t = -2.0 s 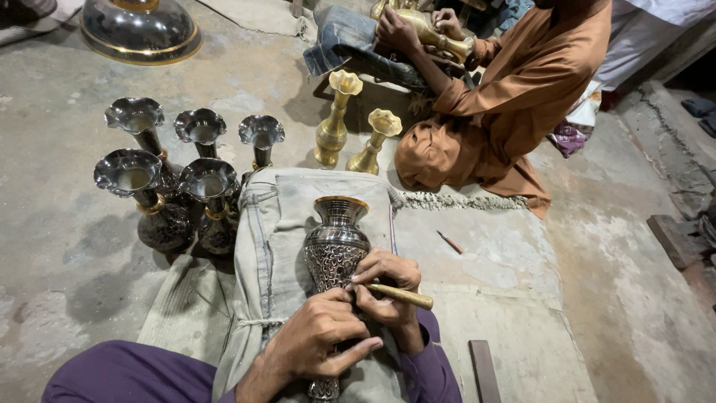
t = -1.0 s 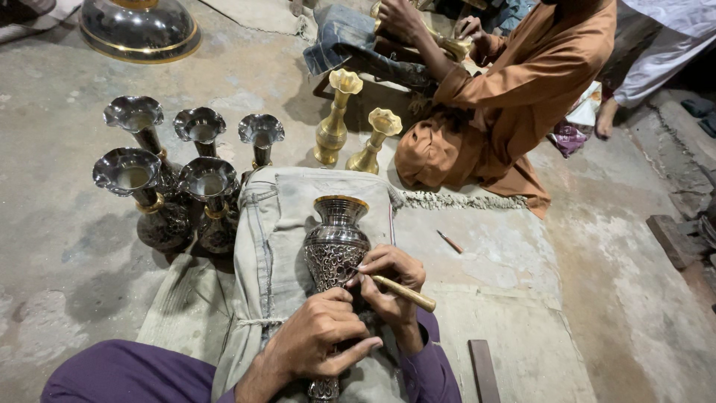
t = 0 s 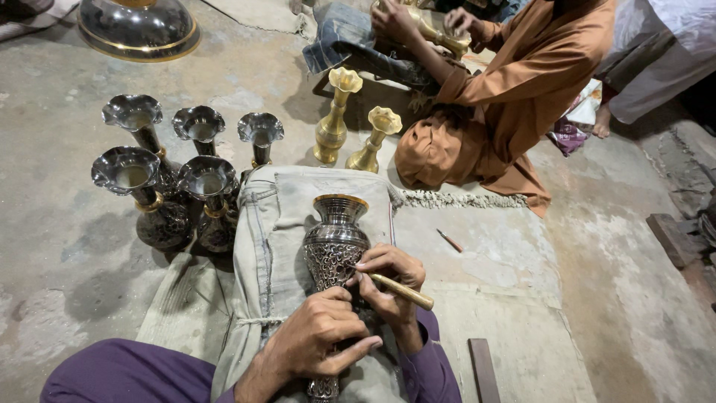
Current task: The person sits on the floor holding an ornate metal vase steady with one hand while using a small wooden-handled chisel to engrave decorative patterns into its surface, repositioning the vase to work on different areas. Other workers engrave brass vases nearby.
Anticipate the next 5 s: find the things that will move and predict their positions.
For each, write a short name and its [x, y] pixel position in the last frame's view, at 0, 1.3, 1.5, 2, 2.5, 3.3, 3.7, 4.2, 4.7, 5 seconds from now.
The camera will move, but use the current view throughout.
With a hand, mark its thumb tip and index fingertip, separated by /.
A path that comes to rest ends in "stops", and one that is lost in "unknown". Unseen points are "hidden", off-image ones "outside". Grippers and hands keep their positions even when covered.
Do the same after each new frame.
right hand: [360, 270]/[362, 267] [354, 277]/[353, 268] [356, 275]/[356, 268] [359, 277]/[359, 272] [367, 276]/[368, 275] [364, 275]/[366, 273] [362, 279]/[364, 277] [363, 277]/[364, 276] [359, 281]/[360, 280] [361, 285]/[361, 285]

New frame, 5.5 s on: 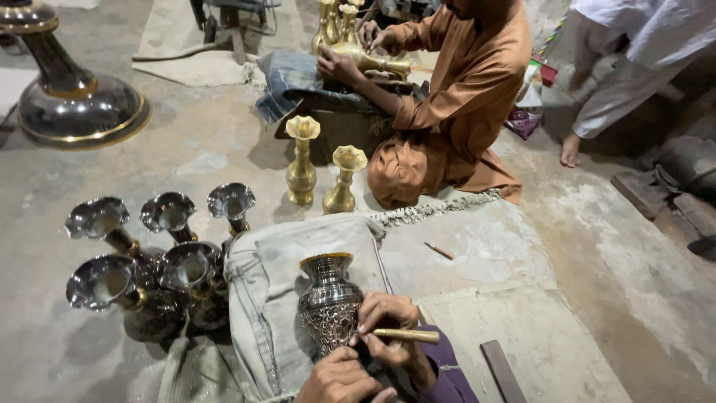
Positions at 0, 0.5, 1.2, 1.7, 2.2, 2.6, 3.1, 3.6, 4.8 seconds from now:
small wooden-handled chisel: [397, 334] [391, 332] [391, 330] [383, 329] [383, 329] [384, 329] [383, 325] [384, 328] [385, 331]
left hand: [392, 390]/[367, 390] [388, 391]/[366, 392] [378, 387]/[364, 389] [380, 382]/[363, 385] [379, 383]/[364, 385] [379, 384]/[365, 385] stops
right hand: [367, 333]/[366, 330] [359, 332]/[358, 326] [361, 324]/[357, 321] [355, 326]/[350, 319] [355, 327]/[351, 321] [353, 324]/[349, 319] [355, 322]/[353, 315] [354, 325]/[354, 321] [356, 331]/[353, 323]

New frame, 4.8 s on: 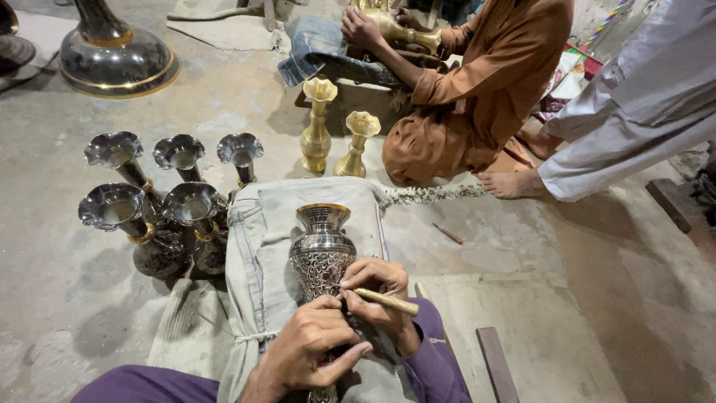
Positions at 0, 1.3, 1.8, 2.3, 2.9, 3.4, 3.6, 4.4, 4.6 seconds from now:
right hand: [349, 294]/[347, 286] [349, 282]/[349, 278] [347, 281]/[348, 277] [348, 279]/[347, 274] [349, 281]/[347, 276] [347, 292]/[345, 282] stops

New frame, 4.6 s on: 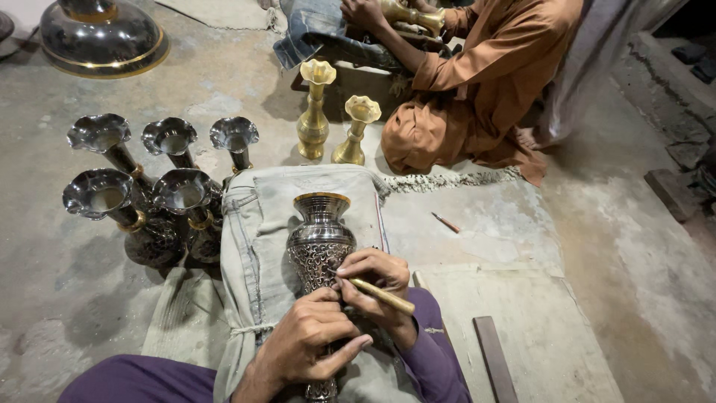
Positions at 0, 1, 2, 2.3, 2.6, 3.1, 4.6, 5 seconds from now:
small wooden-handled chisel: [376, 291] [382, 290] [385, 295] [392, 284] [393, 284] [382, 285] [380, 282] [384, 292]
left hand: [366, 342]/[349, 344] [366, 343]/[348, 343] [364, 342]/[350, 343] [361, 344]/[344, 345] [337, 333]/[328, 334] [268, 270]/[277, 270] [410, 394]/outside [405, 369]/[400, 379]
right hand: [346, 280]/[345, 272] [349, 275]/[351, 272] [353, 278]/[355, 275] [362, 263]/[363, 261] [364, 264]/[365, 260] [350, 275]/[343, 269] [351, 278]/[343, 272] [357, 279]/[350, 270]

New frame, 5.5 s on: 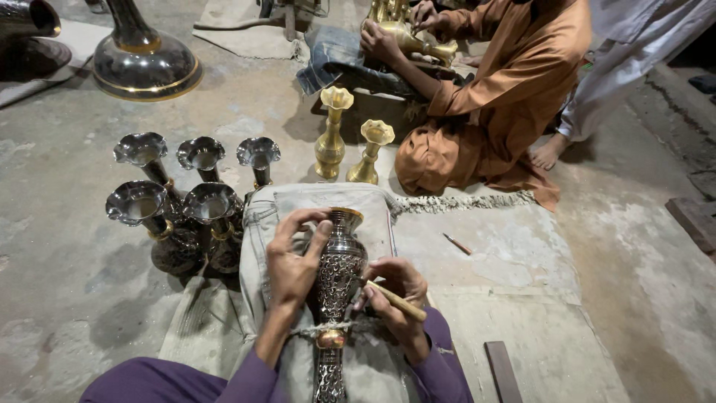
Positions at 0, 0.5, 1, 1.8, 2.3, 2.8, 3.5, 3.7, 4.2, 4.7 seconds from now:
left hand: [327, 224]/[325, 213] [322, 210]/[327, 215] [335, 208]/[335, 211] [328, 215]/[330, 217] [331, 213]/[331, 215] [324, 211]/[329, 213] [324, 212]/[329, 219] [327, 212]/[330, 215] stops
right hand: [370, 286]/[370, 271] [360, 284]/[363, 273] [373, 287]/[368, 281] [378, 291]/[373, 286] [377, 297]/[370, 290] stops

